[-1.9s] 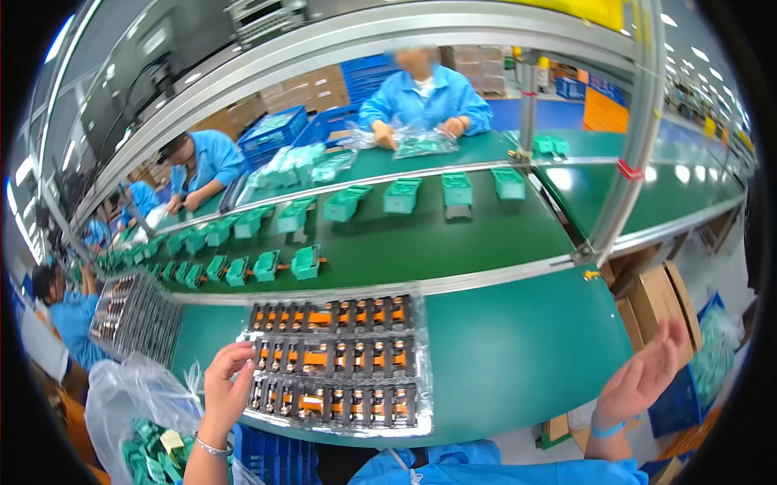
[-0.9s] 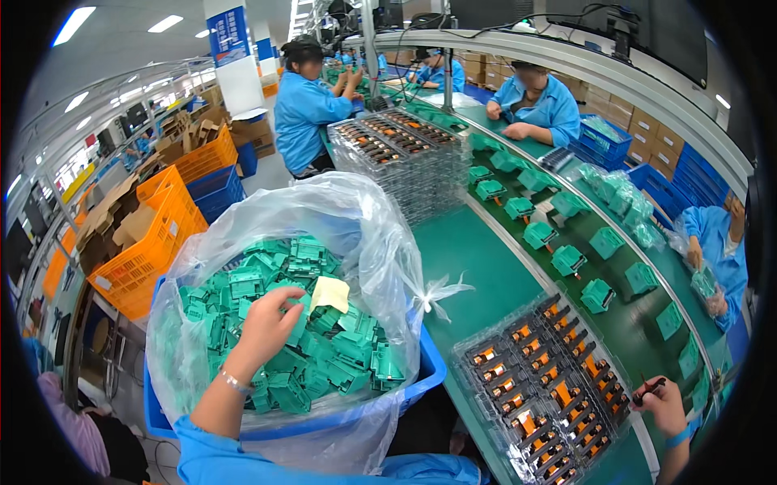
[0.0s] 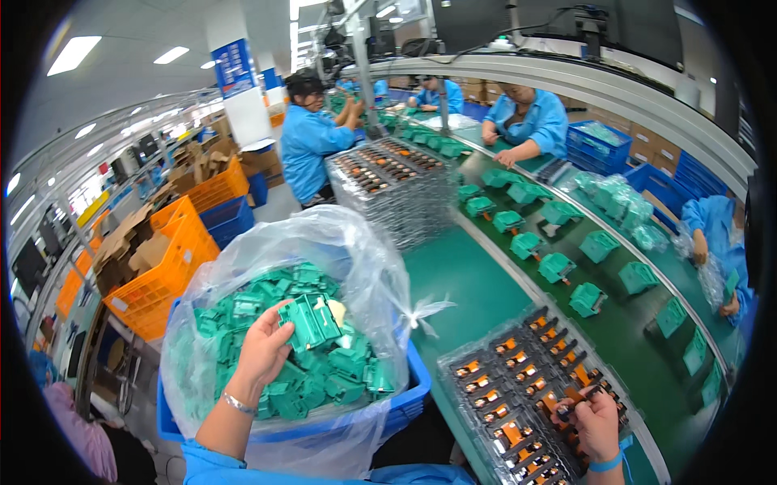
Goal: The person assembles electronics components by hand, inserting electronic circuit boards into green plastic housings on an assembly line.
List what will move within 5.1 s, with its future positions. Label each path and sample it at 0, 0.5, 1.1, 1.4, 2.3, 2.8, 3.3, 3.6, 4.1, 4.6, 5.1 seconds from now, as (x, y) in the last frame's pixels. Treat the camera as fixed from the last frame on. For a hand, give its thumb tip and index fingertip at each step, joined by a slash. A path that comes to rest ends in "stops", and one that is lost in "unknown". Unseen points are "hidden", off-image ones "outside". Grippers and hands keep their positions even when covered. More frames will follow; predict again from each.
green plastic housing: (311, 321) (552, 404) (561, 372) (563, 387) (575, 399) (609, 321) (593, 301) stops
green plastic housing: hidden hidden hidden hidden hidden hidden hidden hidden (409, 380) (524, 385) (549, 393)
black circuit board with orange ribbon: (575, 401) (602, 391) (628, 378) (611, 382) (597, 402) (624, 322) (605, 305) stops
left hand: (293, 325)/(293, 302) (523, 387)/(533, 399) (526, 384)/(527, 377) (531, 404)/(531, 390) (536, 419)/(540, 403) (435, 397)/(442, 384) (359, 373)/(354, 347) (347, 371)/(338, 351) (400, 408)/(415, 351) (519, 397)/(529, 367) (535, 407)/(545, 374)
right hand: (578, 404)/(582, 392) (547, 429)/(553, 409) (590, 400)/(591, 396) (576, 403)/(586, 397) (567, 411)/(574, 403) (620, 326)/(623, 323) (614, 319)/(615, 318) (637, 352)/(634, 346) (628, 414)/(630, 407) (617, 434)/(615, 425) (609, 425)/(616, 414)

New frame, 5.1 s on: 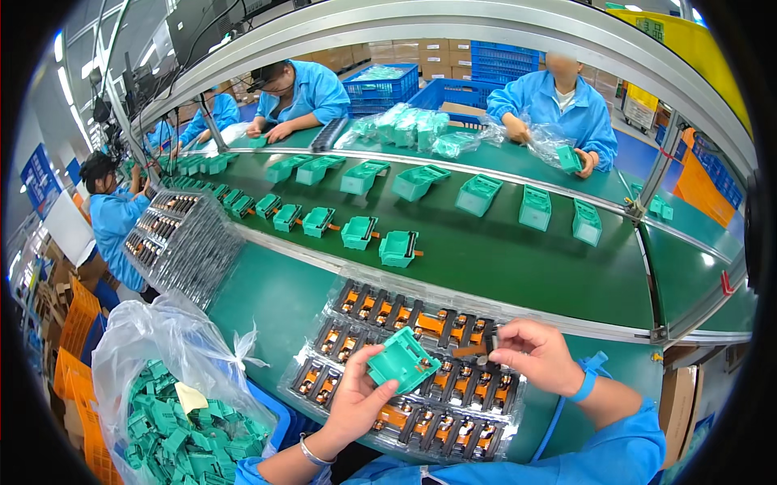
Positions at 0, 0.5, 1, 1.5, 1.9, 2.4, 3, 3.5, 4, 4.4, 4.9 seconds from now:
green plastic housing: (403, 361) (412, 370) (415, 374) (417, 379) (425, 383) (413, 327) (420, 255) (401, 251) stops
green plastic housing: hidden hidden hidden hidden hidden hidden hidden hidden (212, 414) (312, 401) (374, 384)
black circuit board with orange ribbon: (482, 344) (442, 355) (448, 357) (443, 368) (447, 376) (430, 319) (439, 247) (420, 248) stops
black circuit board with orange ribbon: hidden hidden hidden hidden hidden hidden hidden hidden hidden (497, 337) (479, 336)
left hand: (395, 385)/(381, 349) (413, 398)/(403, 363) (415, 401)/(405, 365) (417, 405)/(409, 368) (423, 410)/(418, 373) (297, 428)/(263, 396) (230, 438)/(214, 422) (231, 409)/(218, 393) (187, 419)/(181, 405) (291, 376)/(307, 365) (371, 401)/(372, 365)
right hand: (494, 360)/(495, 345) (450, 369)/(454, 353) (457, 370)/(460, 356) (448, 370)/(448, 360) (444, 383)/(450, 375) (453, 337)/(446, 328) (445, 245)/(449, 245) (516, 267)/(513, 261) (544, 325)/(542, 321) (528, 356)/(522, 351) (483, 348)/(483, 339)

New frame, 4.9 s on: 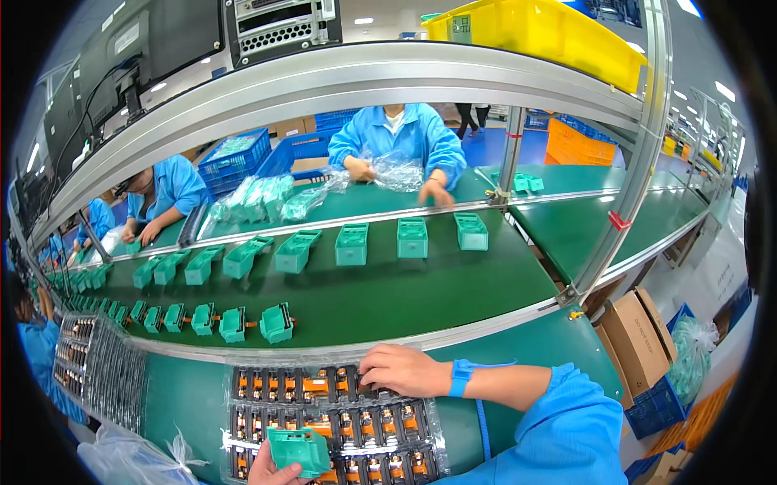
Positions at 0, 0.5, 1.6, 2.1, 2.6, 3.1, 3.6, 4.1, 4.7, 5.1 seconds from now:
green plastic housing: (299, 451) (304, 434) (320, 445) (327, 445) (296, 377) (296, 326) (256, 334) stops
green plastic housing: hidden hidden hidden hidden hidden hidden hidden outside outside (269, 459)
black circuit board with orange ribbon: (365, 380) (352, 382) (330, 427) (340, 433) (305, 368) (308, 315) (265, 328) stops
left hand: (297, 467)/(285, 435) (300, 450)/(283, 421) (328, 458)/(303, 426) (331, 456)/(311, 426) outside/(239, 477) outside outside outside outside/(211, 472) (249, 469)/(263, 447)
right hand: (375, 389)/(370, 381) (368, 400)/(357, 384) (344, 429)/(345, 418) (350, 437)/(357, 431) (338, 370)/(328, 366) (320, 307)/(324, 306) (356, 309)/(352, 305) (399, 330)/(396, 330) (390, 377)/(384, 374) (376, 384)/(362, 381)

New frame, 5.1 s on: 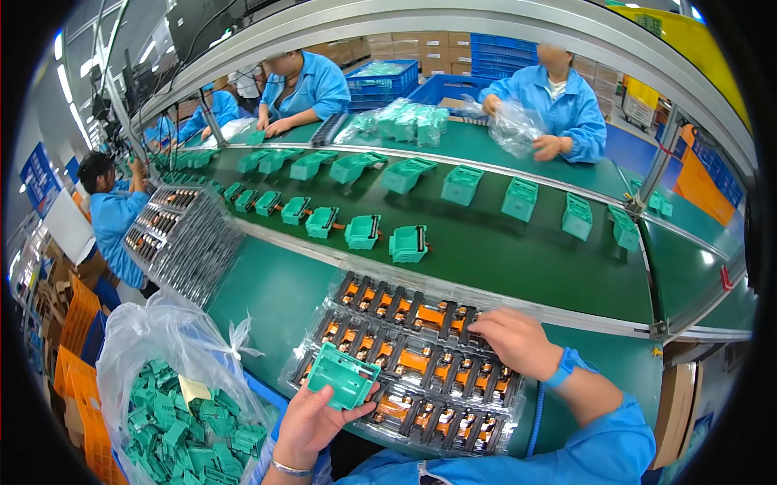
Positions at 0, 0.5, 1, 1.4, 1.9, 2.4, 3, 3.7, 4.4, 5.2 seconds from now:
green plastic housing: (341, 377) (373, 375) (398, 380) (404, 386) (412, 385) (413, 383) (423, 249) (391, 243) stops
green plastic housing: hidden hidden hidden hidden hidden hidden hidden hidden (222, 414) (242, 410)
black circuit board with orange ribbon: (474, 327) (458, 328) (425, 363) (430, 367) (437, 374) (436, 373) (444, 243) (409, 240) stops
left hand: (323, 384)/(346, 364) (367, 393)/(366, 368) (404, 401)/(389, 369) (409, 407)/(397, 374) (416, 407)/(404, 370) (411, 405)/(397, 364) (271, 442)/(263, 429) (239, 407)/(235, 395) (206, 418)/(198, 401) (230, 407)/(237, 394)
right hand: (487, 337)/(477, 329) (471, 340)/(471, 328) (438, 376)/(439, 362) (438, 372)/(435, 362) (440, 375)/(441, 365) (442, 377)/(446, 367) (458, 245)/(462, 241) (479, 241)/(475, 234) (508, 302)/(504, 300) (483, 339)/(479, 334)

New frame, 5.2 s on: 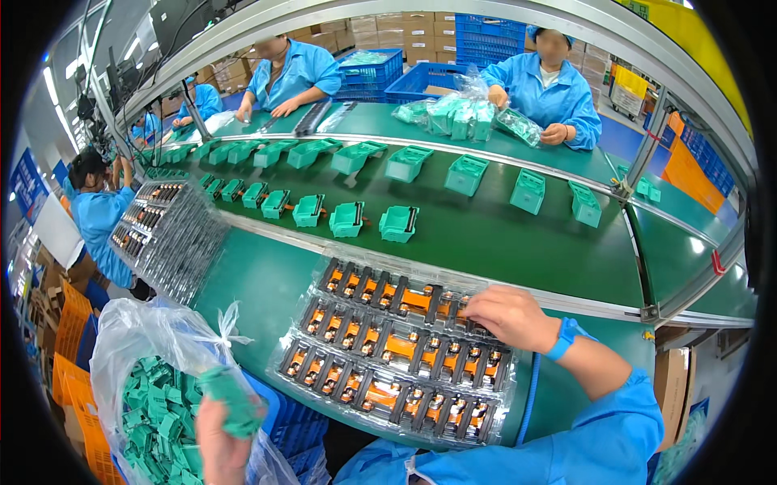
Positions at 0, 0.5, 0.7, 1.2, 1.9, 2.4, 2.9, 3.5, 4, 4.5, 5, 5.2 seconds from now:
green plastic housing: (233, 401) (372, 356) (371, 352) (382, 361) (398, 368) (423, 280) (434, 228) (395, 223) stops
black circuit board with orange ribbon: (466, 314) (432, 304) (424, 326) (409, 344) (424, 358) (436, 272) (453, 224) (410, 221) stops
pale yellow paper slip: hidden hidden hidden hidden hidden hidden (206, 374) (200, 374) (382, 368) (589, 341) (642, 441) (613, 451)
left hand: (220, 398)/(226, 385) (356, 371)/(364, 356) (366, 377)/(357, 363) (385, 386)/(371, 373) (397, 394)/(384, 376) (286, 422)/(273, 406) (210, 395)/(197, 376) (188, 387)/(186, 382) (357, 410)/(377, 403) (470, 373)/(492, 368) (490, 369)/(510, 362) (470, 358)/(488, 351)
right hand: (474, 321)/(470, 316) (445, 308)/(444, 295) (435, 342)/(433, 323) (417, 354)/(418, 340) (423, 367)/(429, 353) (454, 282)/(451, 275) (453, 223)/(456, 223) (505, 245)/(502, 237) (431, 403)/(410, 377) (591, 364)/(587, 350) (628, 451)/(627, 452) (602, 456)/(602, 456)

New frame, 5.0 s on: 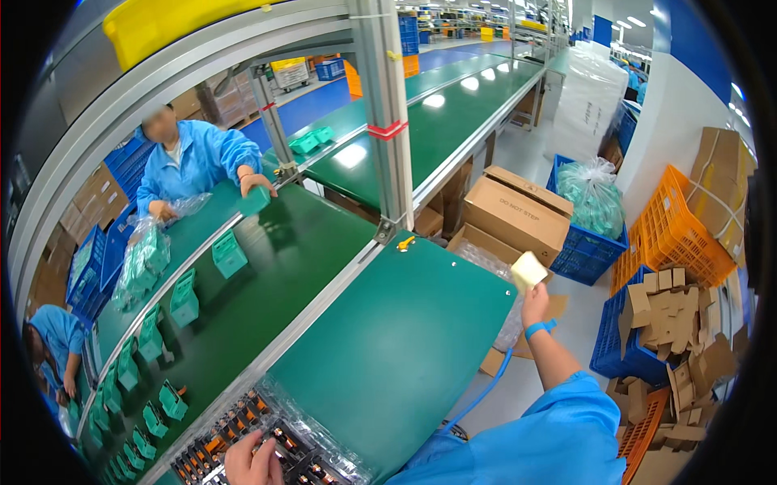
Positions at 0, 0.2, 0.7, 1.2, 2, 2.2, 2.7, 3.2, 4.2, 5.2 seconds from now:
black circuit board with orange ribbon: hidden hidden hidden hidden (294, 433) (277, 430) (241, 462) (241, 466) outside outside
pale yellow paper slip: (528, 270) (521, 297) hidden hidden hidden hidden hidden hidden hidden hidden
left hand: (272, 455)/(270, 442) (255, 461)/(253, 449) (234, 475)/(226, 462) outside unknown
right hand: (529, 288)/(531, 287) (519, 310)/(520, 309) (491, 344)/(492, 335) (510, 291)/(517, 283) (301, 423)/(297, 428) (291, 428)/(279, 432) (242, 462)/(240, 463) (243, 469)/(239, 464) outside outside

